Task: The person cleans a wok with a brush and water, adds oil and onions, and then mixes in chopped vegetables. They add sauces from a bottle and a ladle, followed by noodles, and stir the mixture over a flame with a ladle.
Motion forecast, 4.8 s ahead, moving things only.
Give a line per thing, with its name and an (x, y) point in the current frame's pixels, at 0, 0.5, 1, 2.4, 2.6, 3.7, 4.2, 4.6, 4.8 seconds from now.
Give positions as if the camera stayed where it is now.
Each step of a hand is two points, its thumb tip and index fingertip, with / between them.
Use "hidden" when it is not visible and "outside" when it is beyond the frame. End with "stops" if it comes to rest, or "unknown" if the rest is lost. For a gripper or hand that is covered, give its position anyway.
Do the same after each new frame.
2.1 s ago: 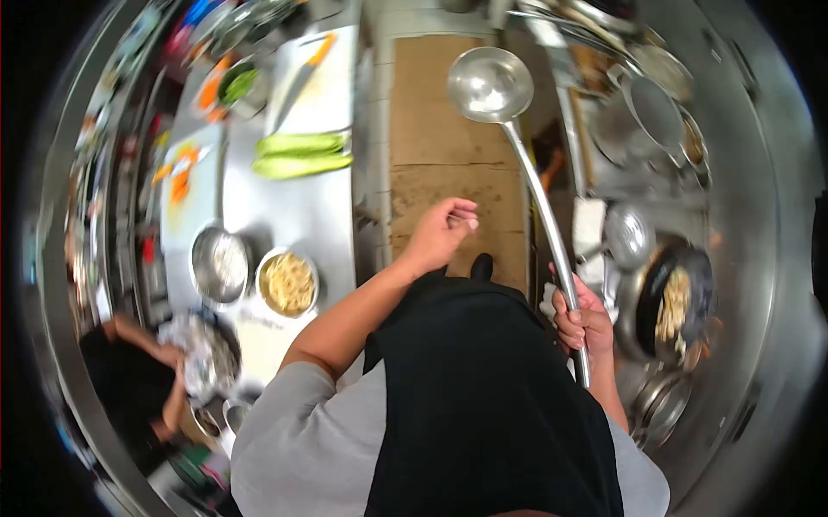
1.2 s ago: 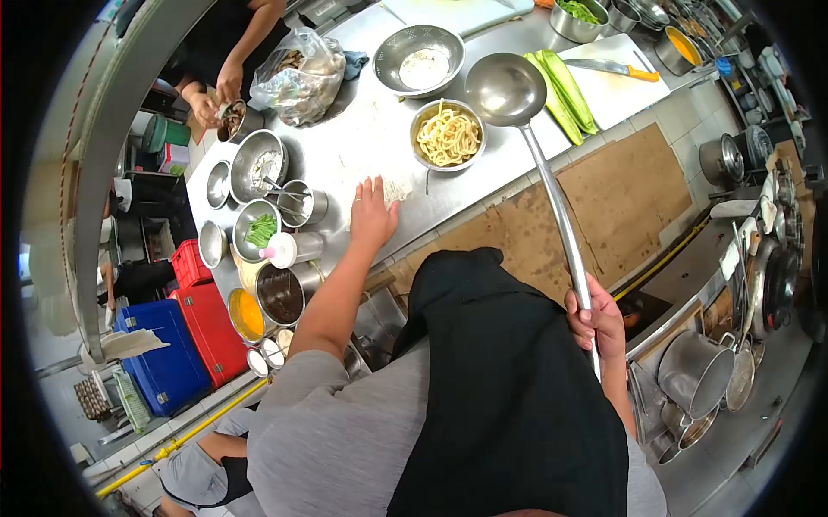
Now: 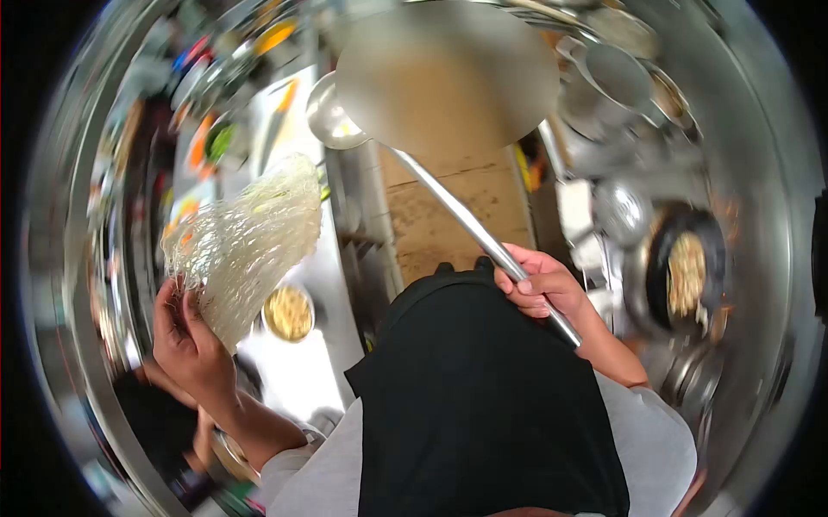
long steel ladle: (433, 187) (655, 357) (652, 417) (675, 370) (690, 379) (696, 346) (703, 337) (697, 321) (703, 324)
sheet of thin white dried noodles: (248, 246) (627, 188) (692, 308) (705, 265) (714, 247) (731, 287) (707, 287) (700, 270) (696, 269)
left hand: (183, 297)/(175, 278) (632, 139)/(637, 126) (715, 270)/(719, 259) (721, 217)/(723, 208) (732, 199)/(734, 189) (740, 261)/(745, 271) (697, 275)/(699, 283) (686, 265)/(687, 269) (681, 265)/(683, 271)
right hand: (523, 286)/(489, 252) (601, 413)/(624, 378) (609, 434)/(624, 424) (659, 375)/(660, 377) (662, 393)/(667, 390) (652, 365)/(665, 364) (662, 363)/(676, 360) (677, 358)/(679, 344) (680, 362)/(684, 348)

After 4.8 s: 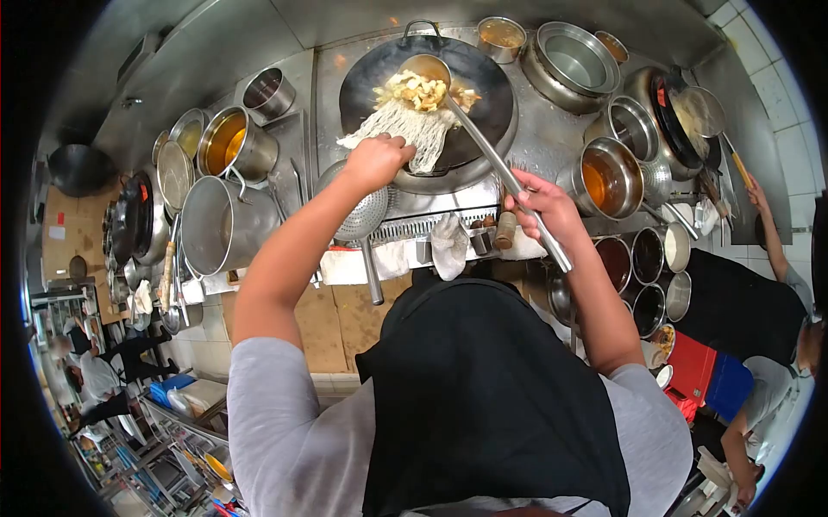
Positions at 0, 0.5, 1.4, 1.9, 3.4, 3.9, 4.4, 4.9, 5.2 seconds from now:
long steel ladle: (476, 137) (463, 149) (496, 119) (475, 144) (475, 152) (477, 163) (465, 167) (492, 118) (501, 119)
left hand: (397, 160)/(408, 152) (430, 175)/(428, 160) (443, 178)/(446, 177) (440, 177)/(443, 175) (442, 178)/(443, 174) (442, 177)/(443, 174) (442, 176)/(446, 172) stops
right hand: (522, 194)/(508, 170) (506, 242)/(503, 203) (523, 184)/(521, 153) (538, 231)/(528, 189) (507, 219)/(508, 184) (511, 247)/(511, 209) (498, 243)/(495, 207) (508, 165)/(515, 137) (523, 186)/(526, 158)

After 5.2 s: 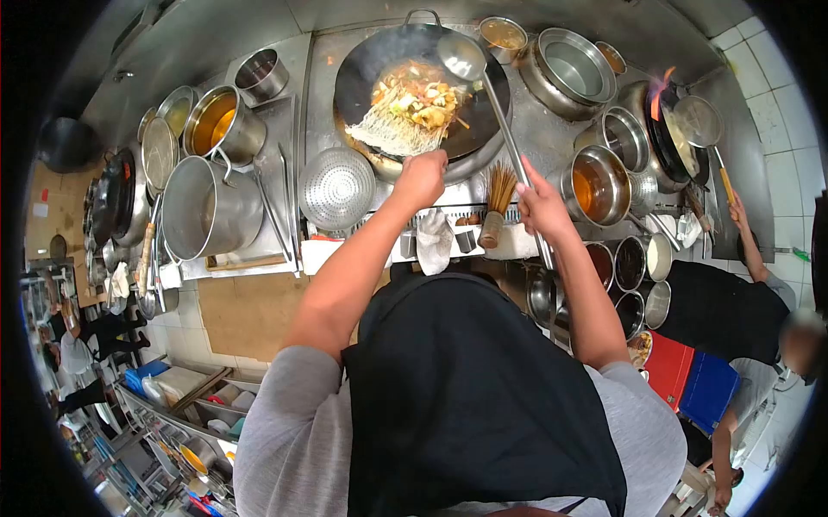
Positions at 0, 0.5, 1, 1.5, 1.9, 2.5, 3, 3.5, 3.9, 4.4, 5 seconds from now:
long steel ladle: (499, 119) (482, 143) (471, 162) (472, 153) (469, 150) (467, 150) (513, 111) (498, 109) (491, 127) (510, 138) (469, 156)
left hand: (438, 168)/(442, 167) (445, 170)/(448, 168) (449, 173)/(452, 169) (448, 172)/(449, 168) (448, 172)/(449, 168) (447, 173)/(449, 168) (447, 171)/(449, 168) (447, 170)/(449, 168) (447, 172)/(449, 168) (453, 174)/(452, 166) (455, 182)/(451, 166)
right hand: (516, 188)/(520, 160) (512, 220)/(511, 183) (509, 241)/(507, 205) (506, 222)/(502, 186) (506, 218)/(498, 184) (498, 214)/(494, 180) (520, 159)/(527, 130) (512, 159)/(515, 130) (527, 196)/(524, 162) (524, 219)/(528, 186) (495, 229)/(493, 193)

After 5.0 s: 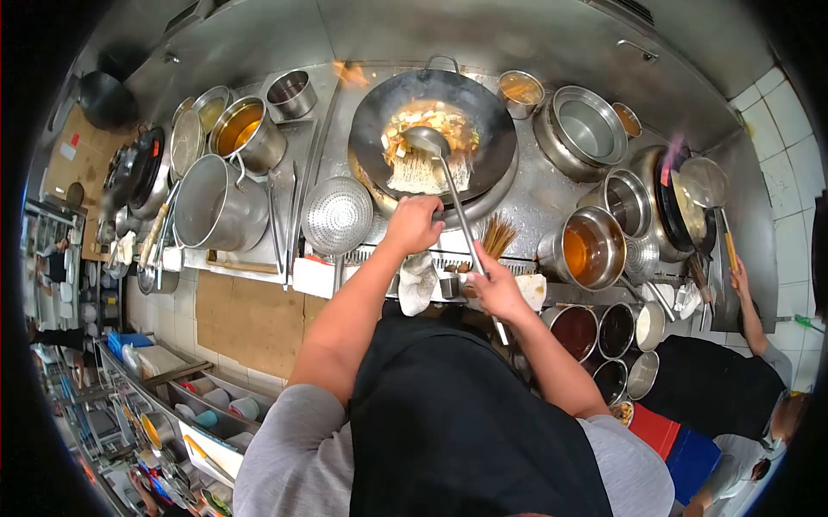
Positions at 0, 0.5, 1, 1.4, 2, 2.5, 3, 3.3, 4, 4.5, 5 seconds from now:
long steel ladle: (457, 203) (459, 229) (432, 187) (446, 179) (431, 202) (442, 205) (491, 196) (476, 186) (510, 199) (462, 179) (453, 174)
sheet of thin white dried noodles: (424, 172) (424, 172) (375, 144) (384, 140) (385, 152) (398, 177) (409, 166) (419, 175) (431, 141) (419, 145) (419, 145)
left hand: (441, 226)/(439, 210) (399, 222)/(398, 202) (359, 183)/(368, 165) (347, 169)/(365, 162) (345, 170)/(356, 153) (369, 178)/(371, 173) (376, 171)/(377, 171) (386, 167)/(385, 169) (426, 105)/(433, 106) (401, 105)/(401, 104) (432, 212)/(425, 213)
right hand: (472, 277)/(476, 242) (465, 327)/(476, 284) (449, 290)/(459, 249) (482, 258)/(478, 225) (456, 286)/(458, 253) (479, 296)/(478, 260) (537, 278)/(530, 244) (531, 269)/(521, 236) (528, 297)/(536, 263) (480, 250)/(486, 220) (481, 260)/(485, 225)

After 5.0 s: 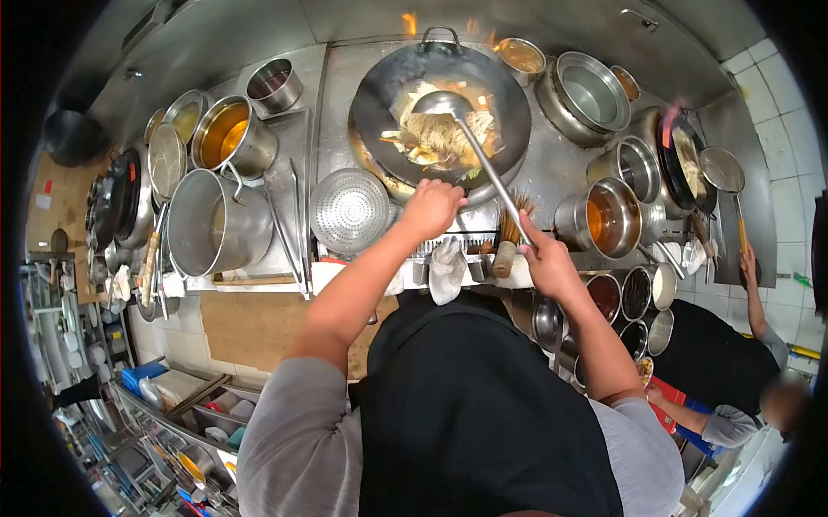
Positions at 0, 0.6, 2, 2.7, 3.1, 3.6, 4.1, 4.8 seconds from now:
long steel ladle: (485, 162) (472, 165) (495, 189) (496, 170) (470, 153) (490, 157) (463, 181) (506, 178)
right hand: (523, 249)/(523, 213) (498, 236)/(500, 205) (520, 251)/(521, 220) (522, 237)/(521, 206) (509, 221)/(503, 188) (512, 218)/(513, 190) (502, 252)/(497, 220) (523, 245)/(525, 217)

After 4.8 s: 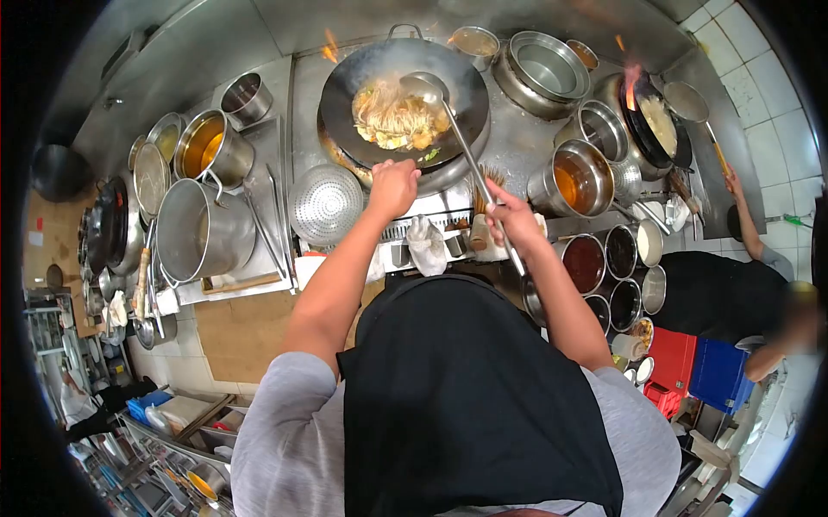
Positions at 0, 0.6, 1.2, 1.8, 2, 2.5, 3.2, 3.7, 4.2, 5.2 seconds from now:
long steel ladle: (464, 146) (478, 170) (441, 154) (454, 158) (457, 149) (362, 258) (396, 515) outside (339, 387) (512, 171)
small steel bowl for thick yellow noodles: hidden hidden hidden hidden hidden (423, 512) (423, 512) (398, 504) (290, 388) (393, 83)
thick yellow noodles: hidden hidden hidden hidden hidden (423, 512) (423, 512) (399, 503) (290, 387) (413, 102)
left hand: (417, 172)/(411, 176) (411, 174)/(407, 167) (382, 213)/(378, 205) (430, 171)/(423, 173) (425, 172)/(421, 171) (345, 302)/(340, 295) (435, 503)/(431, 496) (423, 503)/(427, 504) (308, 416)/(309, 421) (374, 97)/(375, 91)
right hand: (490, 206)/(489, 181) (523, 238)/(513, 208) (494, 192)/(472, 181) (505, 236)/(497, 202) (509, 221)/(499, 187) (494, 292)/(470, 295) (430, 485)/(429, 480) (435, 488)/(432, 486) (455, 389)/(435, 392) (518, 277)/(513, 248)

